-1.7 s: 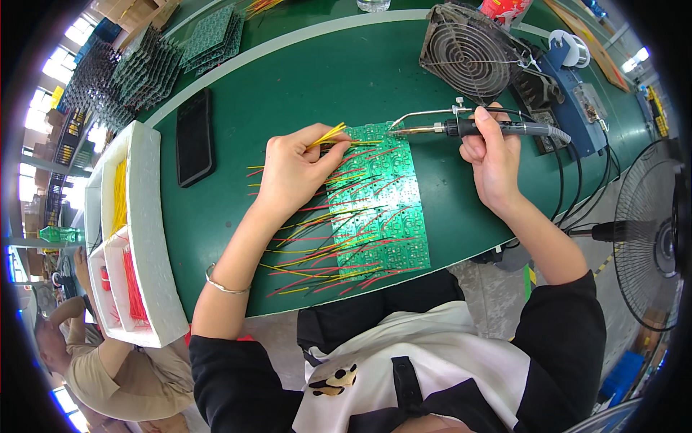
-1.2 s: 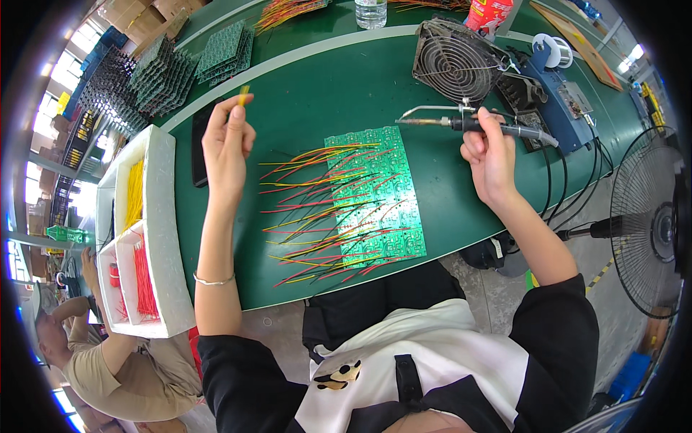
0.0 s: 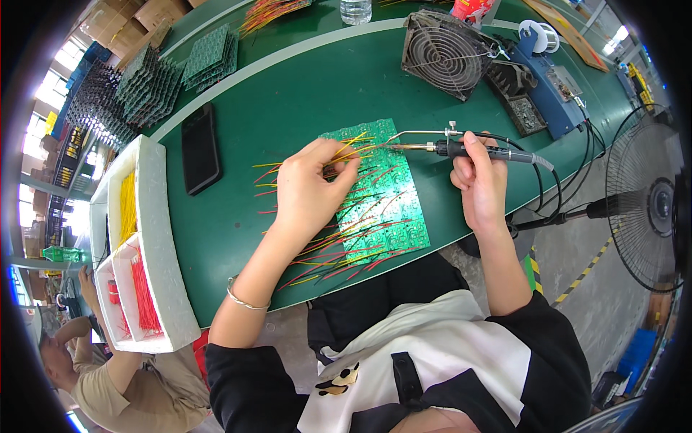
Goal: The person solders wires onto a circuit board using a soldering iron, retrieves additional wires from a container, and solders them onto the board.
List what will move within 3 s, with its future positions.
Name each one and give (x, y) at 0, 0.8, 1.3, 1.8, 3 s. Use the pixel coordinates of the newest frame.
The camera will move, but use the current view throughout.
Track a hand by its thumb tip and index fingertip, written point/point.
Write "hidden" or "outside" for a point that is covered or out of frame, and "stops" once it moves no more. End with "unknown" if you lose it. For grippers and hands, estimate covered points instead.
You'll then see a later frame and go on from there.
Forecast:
soldering iron: (465, 149) (467, 162) (465, 163) stops
bunch of yellow wires: (341, 153) (348, 153) (352, 164) (357, 170) hidden
right hand: (470, 136)/(469, 145) (476, 146)/(479, 161) (475, 147)/(478, 164) (475, 151)/(479, 166) (471, 148)/(474, 163)

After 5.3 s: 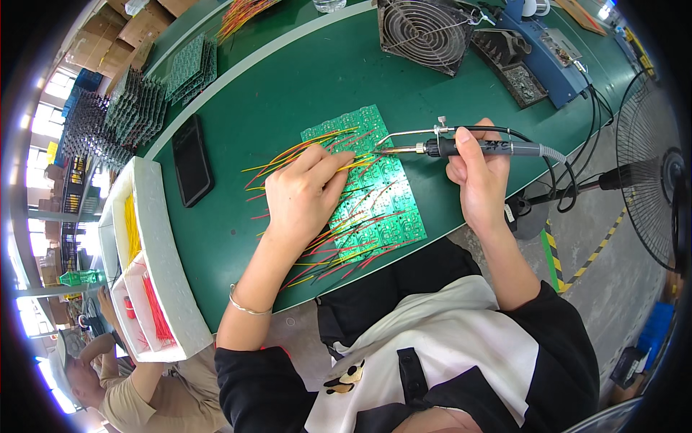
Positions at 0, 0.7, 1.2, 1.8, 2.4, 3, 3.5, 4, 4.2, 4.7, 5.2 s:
soldering iron: (454, 147) (463, 136) (485, 148) (476, 170) (471, 174) (471, 173) (470, 173) (469, 173) (469, 174) (468, 175) (475, 170)
bunch of yellow wires: hidden (344, 166) (242, 144) (342, 178) (346, 181) stops
right hand: (462, 130)/(468, 146) (471, 124)/(465, 126) (496, 139)/(495, 145) (479, 158)/(487, 166) stops

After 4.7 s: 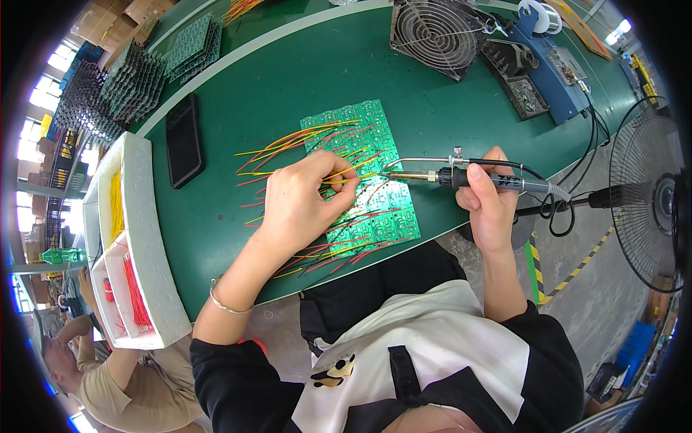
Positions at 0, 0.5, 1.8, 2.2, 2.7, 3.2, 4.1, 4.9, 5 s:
soldering iron: (467, 178) (474, 173) (472, 171) (479, 170) (483, 186) (478, 193) stops
bunch of yellow wires: (344, 173) (344, 170) (339, 166) (288, 120) (341, 200) (337, 203) (345, 207) stops
left hand: (349, 182)/(345, 176) (349, 181)/(345, 177) (343, 168)/(335, 168) (285, 135)/(285, 134) (345, 206)/(339, 203) (342, 205)/(338, 201) (357, 206)/(351, 200) stops
right hand: (474, 165)/(479, 177) (491, 159)/(488, 173) (483, 160)/(485, 172) (492, 159)/(491, 171) (494, 174)/(497, 185) (487, 177)/(495, 193) stops

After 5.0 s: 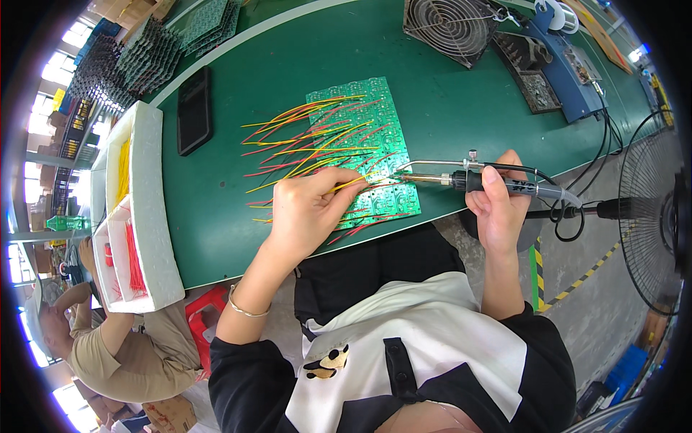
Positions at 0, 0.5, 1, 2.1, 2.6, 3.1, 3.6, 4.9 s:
soldering iron: (479, 182) (477, 182) (478, 183) (490, 174) (499, 189) (507, 190) (493, 191) (488, 190)
bunch of yellow wires: (347, 185) (348, 186) (348, 188) (347, 181) (314, 206) (359, 210) (371, 209) (374, 210)
left hand: (360, 186)/(355, 180) (356, 186)/(354, 181) (356, 185)/(353, 180) (352, 186)/(351, 180) (323, 222)/(327, 199) (360, 208)/(358, 206) (364, 209)/(365, 210) (364, 212)/(368, 209)
right hand: (488, 166)/(497, 182) (487, 167)/(495, 183) (487, 167)/(495, 184) (503, 162)/(507, 177) (510, 179)/(512, 189) (520, 179)/(519, 190) (510, 173)/(509, 189) (503, 171)/(506, 188)

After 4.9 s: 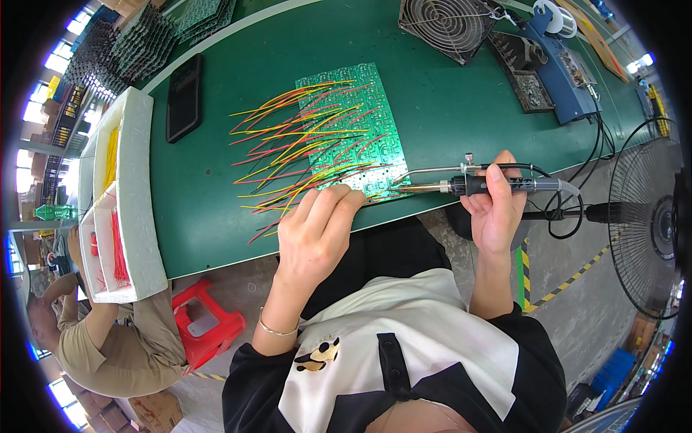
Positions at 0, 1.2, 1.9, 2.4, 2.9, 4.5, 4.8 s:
soldering iron: (477, 185) (475, 185) (474, 185) (475, 183) (482, 183) (482, 180) (494, 174)
right hand: (492, 166)/(495, 183) (491, 165)/(494, 182) (486, 166)/(497, 182) (488, 162)/(495, 179) (499, 165)/(502, 182) (498, 160)/(500, 180) (509, 157)/(509, 176)

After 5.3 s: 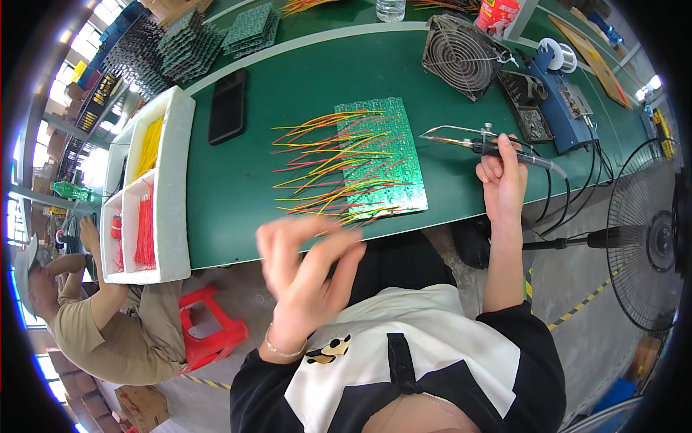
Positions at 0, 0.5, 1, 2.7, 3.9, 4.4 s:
soldering iron: (494, 149) (492, 148) (489, 139) (496, 146) (495, 147) (481, 103)
bunch of red wires: hidden hidden hidden (127, 222) (75, 232) (310, 67)
right hand: (503, 138)/(503, 150) (506, 136)/(502, 146) (501, 131)/(494, 139) (505, 136)/(502, 146) (503, 138)/(503, 144) (476, 97)/(473, 98)

